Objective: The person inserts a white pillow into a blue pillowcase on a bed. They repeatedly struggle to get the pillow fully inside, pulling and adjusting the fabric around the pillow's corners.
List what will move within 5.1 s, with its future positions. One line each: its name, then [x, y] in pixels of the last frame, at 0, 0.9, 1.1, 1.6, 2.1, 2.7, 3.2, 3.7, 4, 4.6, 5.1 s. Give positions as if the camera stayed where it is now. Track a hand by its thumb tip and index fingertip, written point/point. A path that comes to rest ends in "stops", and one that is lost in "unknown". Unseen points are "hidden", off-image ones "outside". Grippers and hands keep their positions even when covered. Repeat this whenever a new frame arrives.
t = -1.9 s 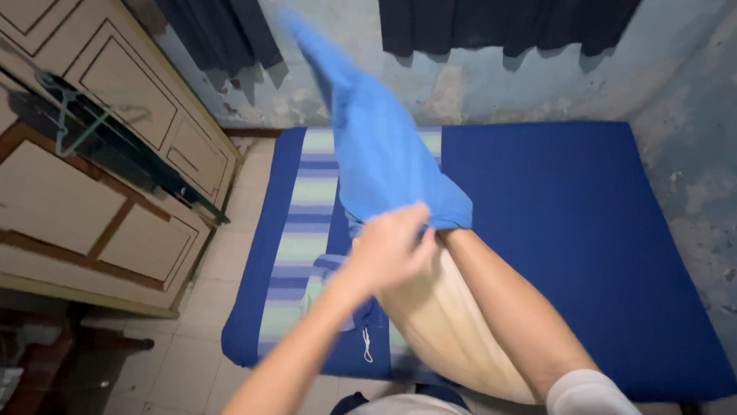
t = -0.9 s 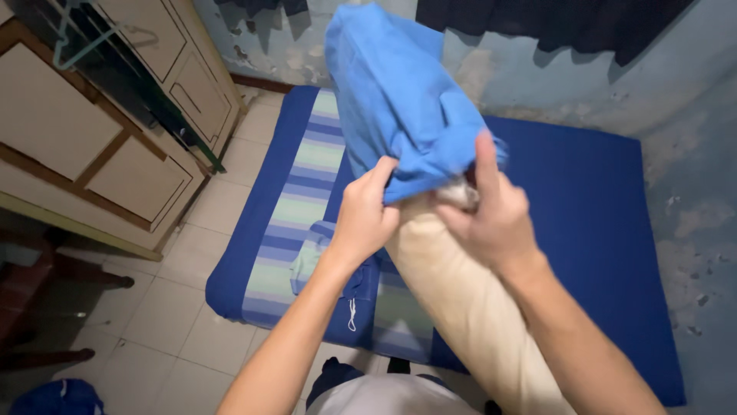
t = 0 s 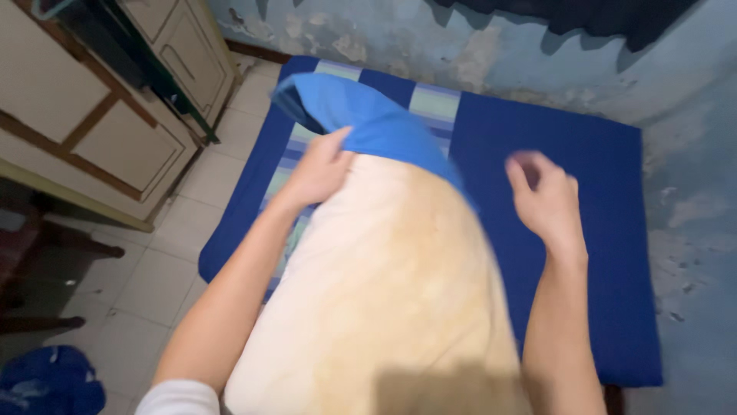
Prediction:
stained white pillow: [380, 294] [362, 310] [345, 320] [360, 302] [399, 321] [424, 184] [459, 190] [436, 217] [435, 200] [426, 236] [383, 262]
blue pillowcase: [368, 121] [345, 119] [346, 124] [342, 124] [403, 225] [392, 279] [396, 259] [393, 261] [394, 261] [390, 275] [362, 301]
left hand: [351, 151]/[357, 135] [405, 184]/[396, 189] [377, 183]/[388, 184] [326, 141]/[334, 141] [325, 223]/[321, 226] [338, 203]/[347, 207] [331, 187]/[342, 195] [327, 188]/[336, 188] [323, 188]/[340, 189] [338, 230]/[341, 222] [332, 265]/[325, 261]
right hand: [517, 166]/[510, 164] [358, 188]/[365, 184] [355, 206]/[365, 194] [431, 196]/[425, 176] [466, 260]/[464, 252] [489, 219]/[483, 215] [522, 218]/[504, 212] [524, 214]/[502, 208] [508, 224]/[492, 223] [492, 256]/[483, 254] [460, 271]/[461, 269]

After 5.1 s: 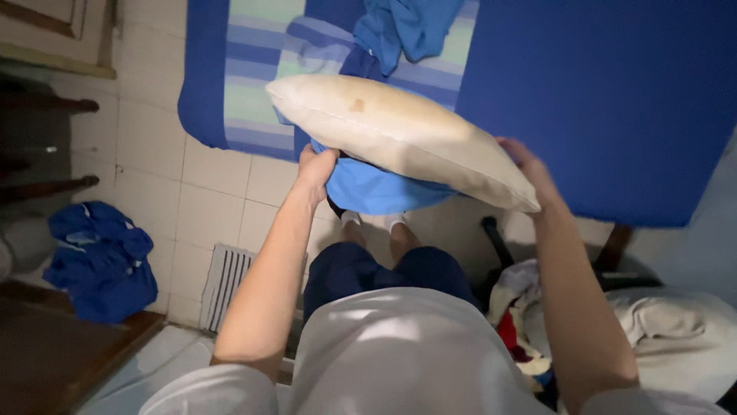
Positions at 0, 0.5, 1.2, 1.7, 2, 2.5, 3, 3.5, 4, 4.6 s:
stained white pillow: [403, 138] [401, 151] [387, 174] [422, 183] [470, 178] [514, 166] [532, 195] [503, 199] hidden hidden
blue pillowcase: [380, 188] [355, 192] [347, 201] [350, 183] [379, 185] [424, 184] [440, 214] [427, 214] [445, 230] [424, 219]
left hand: [340, 147]/[331, 141] [303, 156]/[288, 147] [305, 148]/[300, 149] [330, 146]/[341, 127] [357, 144]/[357, 130] [418, 148]/[439, 137] [453, 200]/[486, 180] [469, 206]/[479, 208] [477, 223]/[466, 225] [392, 147]/[390, 150]
right hand: [506, 145]/[505, 139] [389, 135]/[366, 93] [354, 166]/[337, 144] [370, 173]/[341, 157] [398, 164]/[385, 142] [472, 197]/[474, 184] [502, 216]/[512, 215] [494, 213]/[507, 218] [483, 206]/[474, 217] [487, 228]/[486, 230]

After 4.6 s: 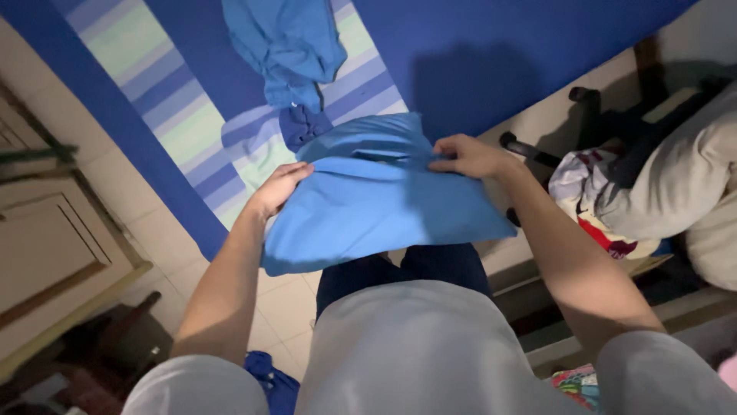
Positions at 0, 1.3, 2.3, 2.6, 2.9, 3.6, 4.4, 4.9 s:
stained white pillow: hidden hidden hidden hidden [426, 118] [429, 146] [438, 122] hidden
blue pillowcase: [380, 202] [347, 303] [314, 217] [359, 156] [371, 135] [396, 119] [394, 119] [390, 126]
left hand: [308, 168]/[312, 169] [266, 212]/[264, 188] [295, 219]/[294, 216] [320, 204]/[322, 198] [340, 216]/[345, 208] [418, 133]/[409, 134] [406, 146]/[410, 144] [305, 170]/[301, 175]
right hand: [431, 168]/[435, 167] [528, 187]/[522, 149] [438, 179]/[433, 166] [458, 159]/[454, 154] [432, 158]/[438, 142] [450, 137]/[447, 134] [443, 137]/[447, 146] [468, 109]/[478, 124]

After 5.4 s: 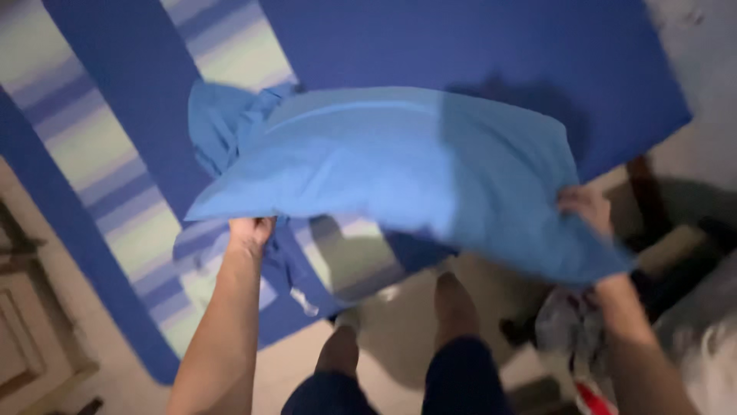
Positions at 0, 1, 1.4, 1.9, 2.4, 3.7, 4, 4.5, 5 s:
blue pillowcase: [415, 173] [432, 156] outside outside outside stops
long white bolster: [702, 363] [702, 363] [702, 363] [702, 363] [702, 363] outside [488, 380] [383, 200] [383, 213]
left hand: [244, 178]/[256, 170] [376, 196]/[371, 186] outside [558, 139]/[549, 138] [542, 304]/[531, 290] unknown
right hand: [566, 205]/[560, 198] [501, 142]/[502, 120] outside [640, 66]/[677, 18] [658, 380]/[649, 360] outside outside [495, 227]/[503, 201] [494, 204]/[525, 197]

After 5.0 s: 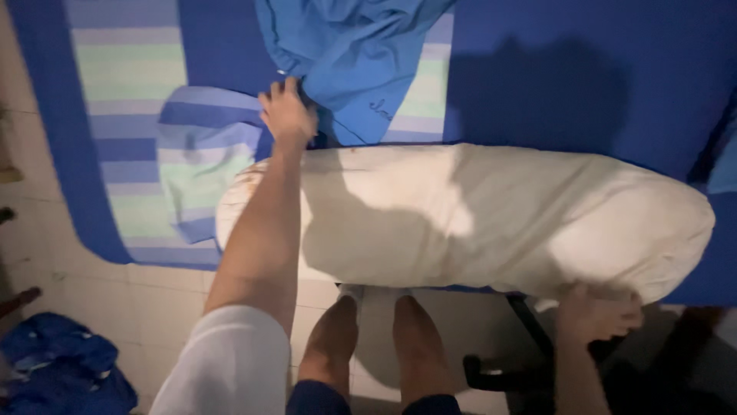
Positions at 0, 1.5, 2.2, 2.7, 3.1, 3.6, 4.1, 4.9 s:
long blue bolster cover: [351, 58] [458, 336] outside outside outside outside [730, 88] hidden

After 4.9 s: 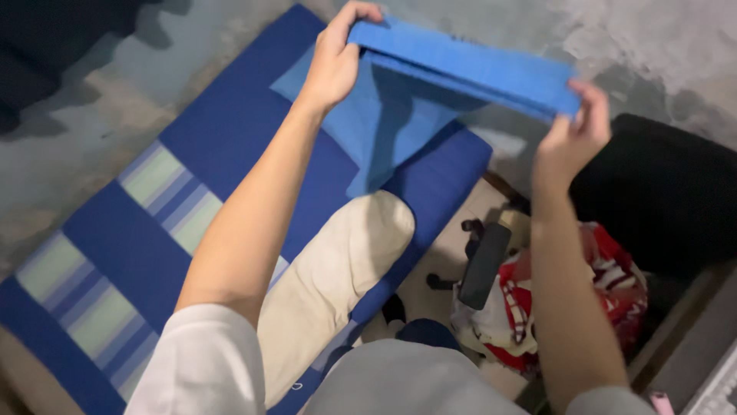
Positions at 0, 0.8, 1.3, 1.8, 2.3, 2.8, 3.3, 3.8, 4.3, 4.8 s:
long blue bolster cover: [432, 86] [425, 184] [426, 193] [425, 201] [427, 197] [419, 105] [267, 148] [164, 309] [165, 398] outside
long white bolster: [322, 288] [322, 288] [322, 288] [322, 288] [377, 248] [385, 240] [401, 216] [322, 320] [269, 390] [199, 388]
left hand: [355, 47]/[376, 22] [387, 184]/[391, 184] [402, 186]/[401, 185] [401, 191]/[398, 187] [399, 188]/[396, 190] [372, 130]/[365, 149] [117, 93]/[152, 129] outside/[6, 330] [47, 352]/[66, 337] [164, 408]/[164, 399]
right hand: [567, 107]/[571, 87] [449, 224]/[450, 224] [448, 244]/[446, 240] [438, 243]/[435, 244] [396, 233]/[401, 232] [429, 248]/[428, 228] [426, 198]/[397, 146] [322, 153]/[275, 158] [224, 251]/[222, 275] [232, 250]/[184, 240]

